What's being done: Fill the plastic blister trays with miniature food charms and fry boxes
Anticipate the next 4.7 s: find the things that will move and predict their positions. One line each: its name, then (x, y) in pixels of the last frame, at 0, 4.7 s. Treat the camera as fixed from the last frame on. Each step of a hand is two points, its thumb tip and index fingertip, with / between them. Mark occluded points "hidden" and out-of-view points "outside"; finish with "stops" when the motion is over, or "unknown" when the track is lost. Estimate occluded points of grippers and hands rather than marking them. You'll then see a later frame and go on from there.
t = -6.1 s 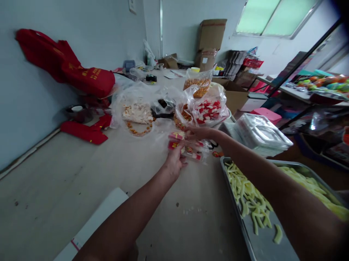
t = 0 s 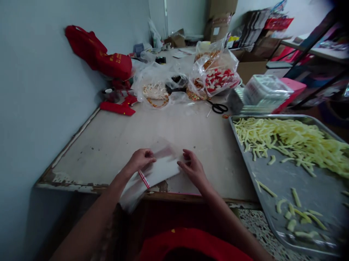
white bundle of plastic bags with red stripe: (147, 178) (192, 108)
left hand: (155, 159)/(152, 158) (137, 139)/(132, 136)
right hand: (180, 162)/(183, 151) (198, 155)/(201, 144)

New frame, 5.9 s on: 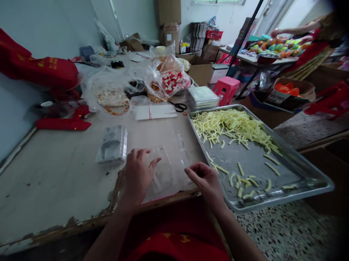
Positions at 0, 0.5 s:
left hand: (164, 159)/(155, 154) (188, 151)/(182, 158)
right hand: (185, 170)/(188, 176) (193, 168)/(192, 169)

